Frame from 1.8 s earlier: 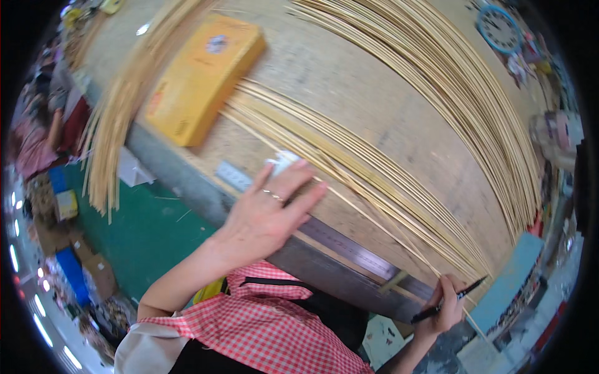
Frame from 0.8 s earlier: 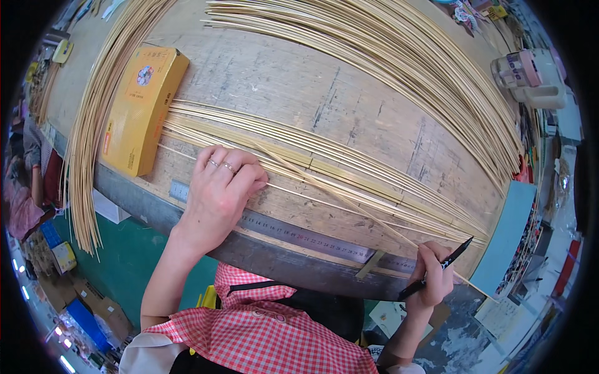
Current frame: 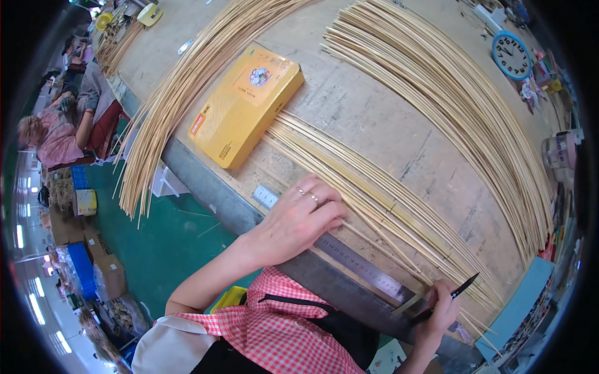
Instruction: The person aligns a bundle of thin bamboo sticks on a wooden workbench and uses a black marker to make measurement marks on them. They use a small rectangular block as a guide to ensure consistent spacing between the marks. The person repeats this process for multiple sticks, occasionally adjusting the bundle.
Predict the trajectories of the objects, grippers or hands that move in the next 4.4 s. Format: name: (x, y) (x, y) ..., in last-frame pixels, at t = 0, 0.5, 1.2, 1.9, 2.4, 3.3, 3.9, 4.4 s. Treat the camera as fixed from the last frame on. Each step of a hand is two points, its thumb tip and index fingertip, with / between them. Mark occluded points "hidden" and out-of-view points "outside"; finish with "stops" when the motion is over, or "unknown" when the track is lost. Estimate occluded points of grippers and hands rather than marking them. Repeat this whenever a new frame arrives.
black marker pen: (447, 298) (450, 298) (467, 320) (425, 270) (417, 265) (416, 277) (413, 276) (430, 292)
thin bamboo stick: (393, 247) (388, 243) (386, 249) (375, 233) (373, 231) (383, 242) hidden hidden
thin bamboo stick: (360, 234) (359, 228) (369, 235) (366, 232) (365, 231) (378, 241) hidden hidden
left hand: (336, 225)/(342, 213) (291, 229)/(309, 194) (288, 225)/(308, 193) (287, 226)/(309, 195) (287, 225)/(308, 194) (277, 216)/(295, 186) (376, 298)/(386, 273) (382, 328)/(373, 325)
right hand: (432, 294)/(436, 285) (435, 291)/(440, 282) (452, 305)/(457, 298) (402, 272)/(406, 254) (397, 267)/(400, 251) (402, 278)/(409, 261) (398, 269)/(410, 262) (401, 280)/(418, 283)

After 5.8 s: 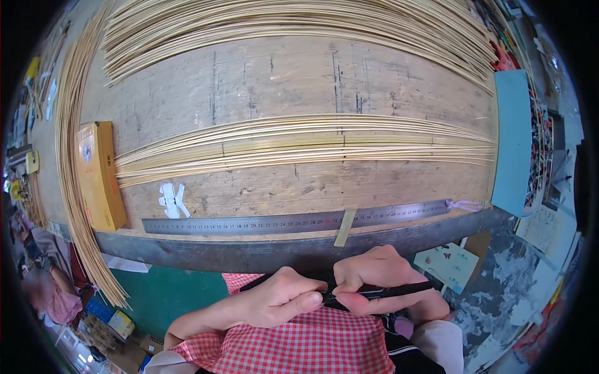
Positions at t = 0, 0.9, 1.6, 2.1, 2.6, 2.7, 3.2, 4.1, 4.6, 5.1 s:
black marker pen: (376, 294) (362, 236) (446, 90) stops
small bundle of bamboo sticks: (304, 139) (304, 139) (311, 141) (289, 157) (289, 196) (276, 210) (66, 157) (76, 117) stops
clear eyeglasses: (57, 169) (57, 169) (57, 169) (57, 169) (57, 169) (57, 169) (57, 169) (57, 169) (67, 148) (68, 134)
left hand: (323, 299)/(318, 303) (319, 262)/(319, 290) (201, 170)/(192, 139) (211, 182)/(205, 169) (207, 251)/(181, 255) (189, 271)/(163, 276) (83, 272)/(91, 281) (67, 225)/(60, 217) (70, 159)/(66, 158) (65, 159)/(60, 158)
right hand: (336, 300)/(355, 292) (343, 250)/(340, 243) (428, 138)/(435, 114) (404, 162)/(399, 147) (402, 180)/(409, 152) (421, 191)/(450, 159) (436, 187)/(464, 156) (398, 159)/(395, 133) (377, 177)/(372, 156) (381, 181)/(377, 169)

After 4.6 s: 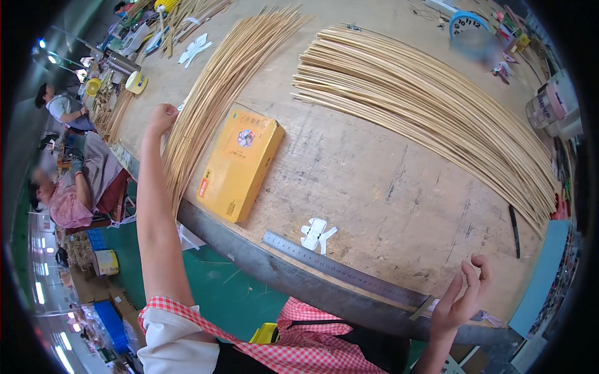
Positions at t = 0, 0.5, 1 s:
clear eyeglasses: (183, 105) (190, 93) (277, 154)
left hand: (177, 114)/(172, 111) (171, 111)/(166, 105) (211, 165)/(208, 160)
right hand: (458, 278)/(463, 264) (457, 282)/(460, 273) (445, 286)/(463, 270)

